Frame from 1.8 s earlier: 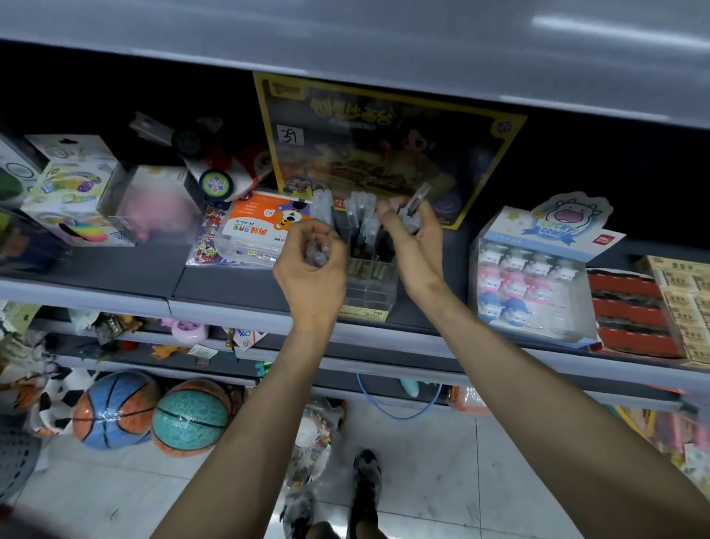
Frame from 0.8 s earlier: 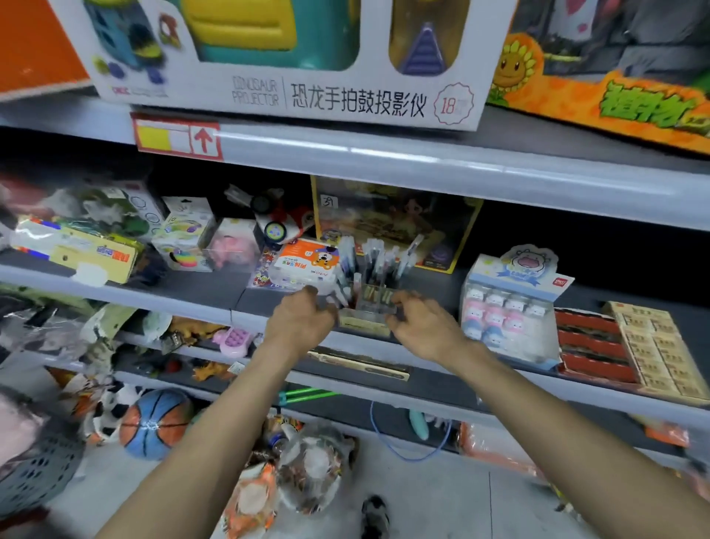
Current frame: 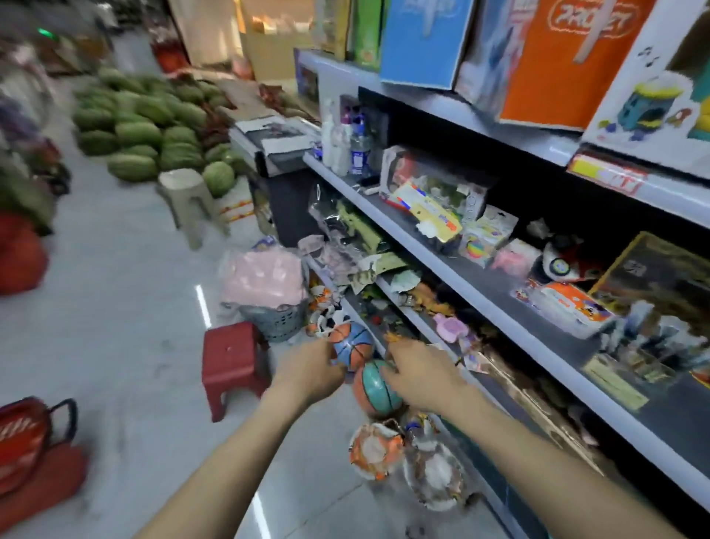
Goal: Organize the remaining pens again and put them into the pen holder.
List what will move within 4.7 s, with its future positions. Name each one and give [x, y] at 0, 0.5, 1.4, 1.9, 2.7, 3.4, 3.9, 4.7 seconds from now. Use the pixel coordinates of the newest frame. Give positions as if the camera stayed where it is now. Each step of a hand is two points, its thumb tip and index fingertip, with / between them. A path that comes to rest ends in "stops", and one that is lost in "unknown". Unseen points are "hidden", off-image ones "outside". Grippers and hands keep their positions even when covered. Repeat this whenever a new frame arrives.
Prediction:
left hand: [343, 359]/[338, 363] [187, 343]/[186, 351] outside [31, 194]/[35, 199] [105, 131]/[107, 137] [197, 116]/[199, 120] [228, 114]/[226, 113] [266, 117]/[266, 117]
right hand: [380, 362]/[396, 364] [245, 317]/[255, 317] [46, 245]/[60, 246] [72, 192]/[84, 195] [129, 132]/[137, 138] [208, 120]/[213, 125] [237, 121]/[240, 126] [275, 120]/[281, 128]

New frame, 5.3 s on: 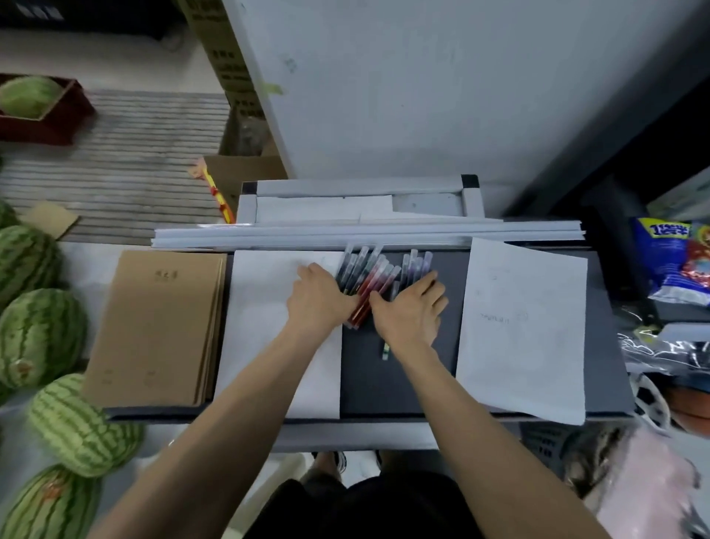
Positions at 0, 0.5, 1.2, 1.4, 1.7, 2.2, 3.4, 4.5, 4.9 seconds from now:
bunch of red and black pens: [357, 280] [356, 274] [363, 276] [362, 276] [365, 278] [360, 284] [344, 279] [380, 259] [356, 268]
bunch of purple and dark pens: [410, 276] [403, 274] [417, 281] [413, 283] [413, 284] [412, 290] [434, 278] [450, 274] [430, 265]
left hand: [367, 294]/[316, 277] [362, 300]/[327, 278] [352, 307]/[331, 279] [349, 306]/[330, 280] [343, 304]/[336, 287] [329, 315]/[335, 301] [353, 287]/[345, 305] [377, 270]/[361, 279] [359, 272]/[359, 271]
right hand: [373, 292]/[439, 274] [371, 296]/[432, 271] [415, 315]/[431, 302] [420, 315]/[430, 303] [425, 305]/[431, 297] [425, 312]/[431, 301] [415, 275]/[420, 288] [422, 267]/[439, 291] [402, 255]/[414, 287]

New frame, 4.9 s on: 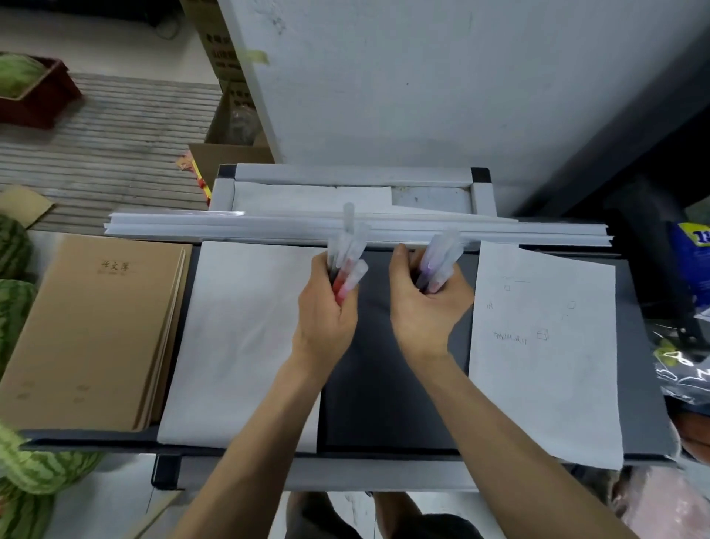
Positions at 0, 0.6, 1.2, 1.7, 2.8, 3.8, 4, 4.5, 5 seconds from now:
bunch of red and black pens: [345, 267] [326, 289] [339, 284] [328, 252] outside hidden hidden hidden hidden
bunch of purple and dark pens: [436, 267] [405, 298] [408, 283] [406, 266] hidden hidden hidden hidden hidden
left hand: [348, 272]/[348, 270] [340, 287]/[325, 305] [348, 274]/[334, 300] [351, 270]/[342, 275] outside unknown
right hand: [402, 252]/[416, 293] [377, 286]/[396, 318] [384, 278]/[397, 305] [378, 273]/[388, 282] unknown

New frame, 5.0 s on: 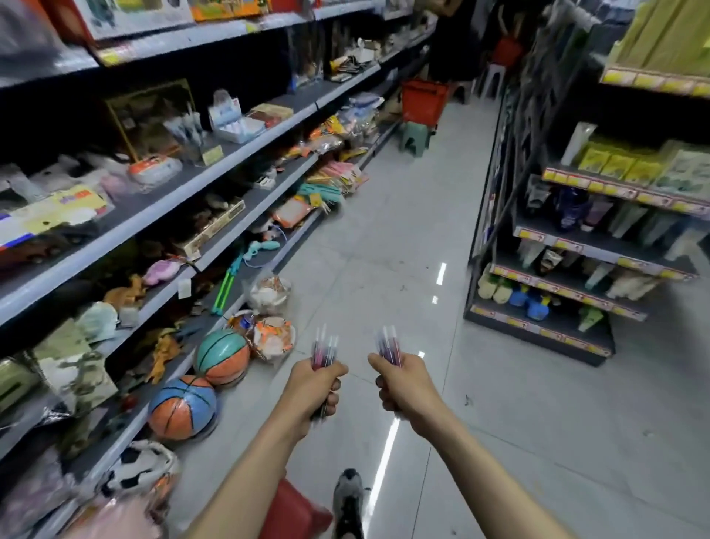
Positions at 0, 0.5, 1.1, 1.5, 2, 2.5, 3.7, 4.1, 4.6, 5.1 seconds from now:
bunch of red and black pens: [323, 356] [301, 233] [288, 174] [246, 164] [204, 146] [190, 147] [190, 143] [202, 125] [220, 112] [218, 116]
bunch of purple and dark pens: [389, 350] [338, 201] [319, 133] [269, 123] [232, 104] [216, 92] [199, 107] [205, 94] stops
left hand: [345, 369]/[332, 371] [317, 237]/[309, 239] [303, 174]/[299, 177] [260, 164]/[261, 166] [216, 140]/[218, 145] [202, 143]/[203, 143] [197, 138]/[201, 135] [211, 123]/[216, 124] [230, 121]/[229, 109] [230, 123]/[229, 116]
right hand: [373, 358]/[388, 369] [329, 226]/[341, 228] [311, 162]/[319, 160] [265, 150]/[271, 149] [229, 130]/[237, 130] [206, 113]/[217, 116] [188, 124]/[189, 123] [205, 108]/[201, 111] [213, 112]/[209, 113] [208, 112]/[209, 113]

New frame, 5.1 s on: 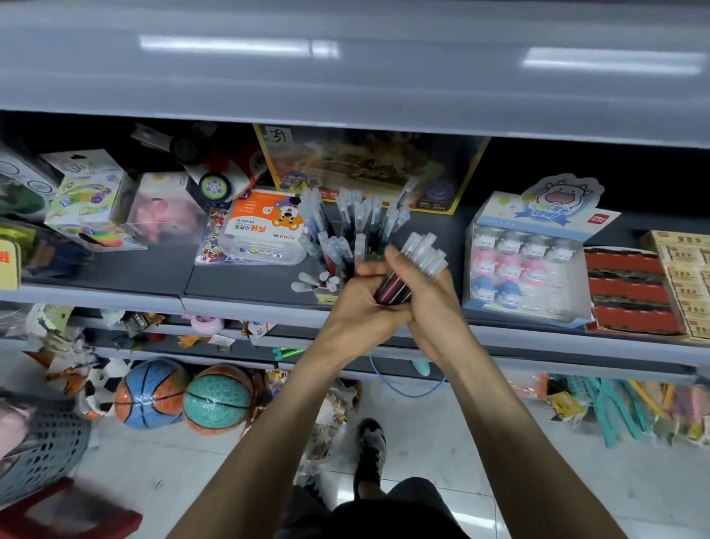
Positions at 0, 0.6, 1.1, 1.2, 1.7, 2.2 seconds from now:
bunch of red and black pens: [407, 272] [423, 243] [384, 255] [385, 256] [376, 266] [376, 266]
left hand: [413, 311]/[405, 314] [367, 310]/[367, 312] [344, 315]/[343, 308] [339, 312]/[336, 309] [335, 304]/[326, 297] [329, 315]/[325, 303]
right hand: [385, 250]/[379, 258] [421, 209]/[418, 216] [356, 241]/[369, 239] [354, 244]/[372, 235] [354, 308]/[383, 269] [353, 324]/[374, 286]

